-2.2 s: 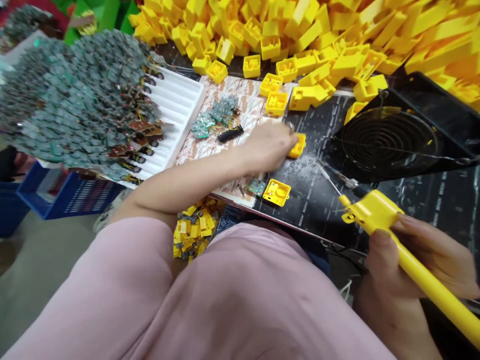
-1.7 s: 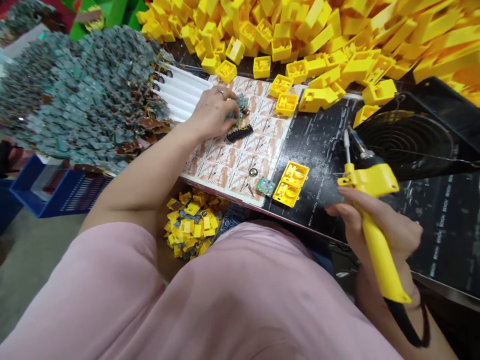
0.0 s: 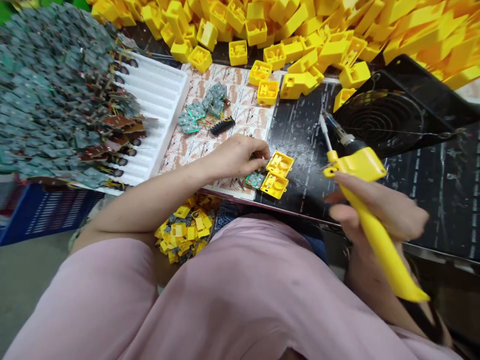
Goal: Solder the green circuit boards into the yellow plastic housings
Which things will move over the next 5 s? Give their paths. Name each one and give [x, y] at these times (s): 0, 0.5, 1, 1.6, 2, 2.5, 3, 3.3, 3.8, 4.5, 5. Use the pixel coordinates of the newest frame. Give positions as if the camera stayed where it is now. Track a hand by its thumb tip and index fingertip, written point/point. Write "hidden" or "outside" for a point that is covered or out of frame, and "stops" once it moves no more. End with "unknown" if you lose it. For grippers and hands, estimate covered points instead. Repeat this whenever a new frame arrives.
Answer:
yellow soldering gun: [359, 168] [349, 184] [320, 184] [345, 184] [343, 185] [341, 185] [329, 190] [324, 187] [345, 186] [344, 188] [375, 183]
left hand: [261, 162]/[265, 161] [267, 157]/[267, 158] [267, 157]/[267, 158] [267, 157]/[266, 157] [274, 154]/[270, 155] [271, 156]/[272, 155] [265, 162]/[262, 166] [266, 164]/[261, 166] [266, 163]/[262, 165] [267, 162]/[263, 163] [271, 142]/[275, 137]
right hand: [322, 208]/[333, 176] [344, 195]/[374, 173] [317, 198]/[333, 203] [337, 198]/[359, 194] [337, 198]/[363, 180] [337, 197]/[358, 180] [327, 205]/[343, 200] [323, 201]/[341, 205] [339, 200]/[356, 205] [337, 201]/[357, 199] [372, 190]/[409, 175]

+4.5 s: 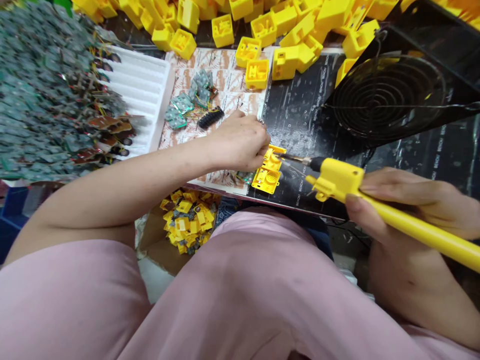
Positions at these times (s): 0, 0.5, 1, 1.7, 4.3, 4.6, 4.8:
yellow soldering gun: [340, 180] [378, 172] [378, 180] hidden [377, 176] [349, 187] [333, 192]
yellow plastic housing: [257, 74] [257, 74] [257, 74] [257, 157] [263, 168] stops
yellow plastic housing: [248, 52] [248, 52] [248, 52] [287, 154] [287, 171] stops
left hand: [258, 154]/[255, 155] [259, 132]/[265, 126] [256, 151]/[272, 107] [266, 184]/[281, 153] [236, 159]/[238, 162] [246, 172]/[247, 174] [247, 172]/[247, 175]
right hand: [333, 195]/[353, 193] [375, 181]/[422, 161] [377, 187]/[421, 173] unknown

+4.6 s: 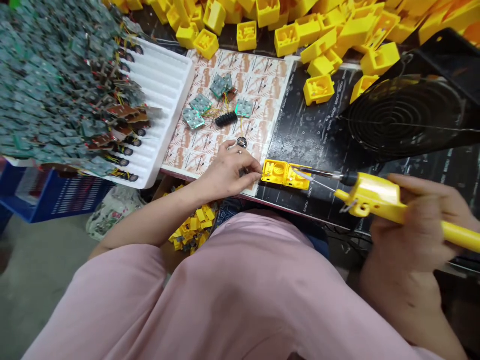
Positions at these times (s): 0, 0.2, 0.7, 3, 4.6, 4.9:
yellow soldering gun: [363, 197] [346, 201] [324, 200] hidden hidden hidden
left hand: [258, 174]/[258, 176] [259, 174]/[258, 177] [261, 172]/[257, 176] [264, 171]/[257, 175] [268, 161]/[261, 161] [259, 111]/[248, 105]

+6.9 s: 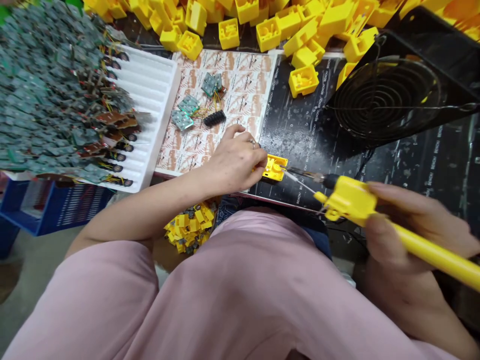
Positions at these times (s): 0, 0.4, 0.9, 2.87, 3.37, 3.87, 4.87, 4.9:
yellow soldering gun: [351, 200] [316, 201] [329, 198] [347, 189] [340, 189] [333, 189] [313, 190] [317, 190]
left hand: [261, 164]/[256, 169] [262, 165]/[256, 167] [263, 165]/[256, 168] [251, 173]/[256, 173] [265, 156]/[264, 160] [257, 157]/[256, 160] [266, 155]/[260, 160] [266, 156]/[260, 160]
right hand: [360, 211]/[373, 181] [318, 220]/[328, 222] [349, 230]/[346, 224] [345, 201]/[370, 180] unknown

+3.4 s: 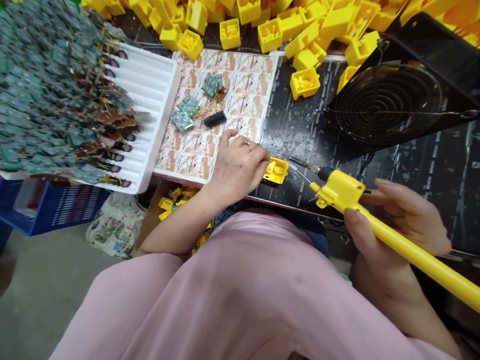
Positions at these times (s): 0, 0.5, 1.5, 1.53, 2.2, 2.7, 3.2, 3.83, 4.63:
yellow soldering gun: [341, 192] [334, 192] [314, 194] [318, 194] [346, 190] [371, 192] [390, 194] [378, 183] [342, 146]
yellow plastic housing: [305, 83] [305, 83] [305, 83] [305, 83] [305, 83] [305, 83] [306, 82] [269, 175] [295, 166]
yellow plastic housing: [305, 60] [305, 60] [305, 60] [305, 60] [305, 60] [305, 60] [308, 61] [258, 159] hidden
yellow plastic housing: hidden hidden hidden hidden hidden hidden hidden [254, 140] [250, 160]
left hand: [266, 158]/[265, 162] [258, 160]/[257, 162] [267, 158]/[261, 162] [267, 158]/[261, 162] [267, 159]/[261, 162] [261, 183]/[274, 165] [305, 84]/[317, 48] [253, 154]/[261, 147] [247, 160]/[264, 138]

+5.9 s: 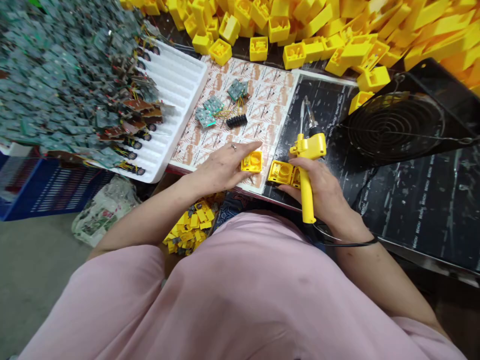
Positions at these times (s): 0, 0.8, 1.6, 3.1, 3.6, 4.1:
yellow soldering gun: [311, 147] [321, 157] [321, 159] [324, 156] [358, 164] [310, 152]
yellow plastic housing: [297, 178] [306, 185] [304, 184] [304, 183] [312, 183] hidden
yellow plastic housing: [280, 172] [294, 176] [293, 175] [291, 172] [293, 177] [291, 178]
yellow plastic housing: [252, 161] hidden [269, 167] [269, 172] stops
left hand: [252, 174]/[261, 145] [278, 181]/[284, 179] [280, 179]/[285, 180] [261, 101]/[254, 104] [255, 170]/[253, 172] [257, 166]/[256, 168]
right hand: [282, 187]/[290, 163] [291, 187]/[299, 172] [292, 187]/[299, 172] [290, 187]/[302, 169] [314, 193]/[318, 177] [283, 191]/[288, 168]

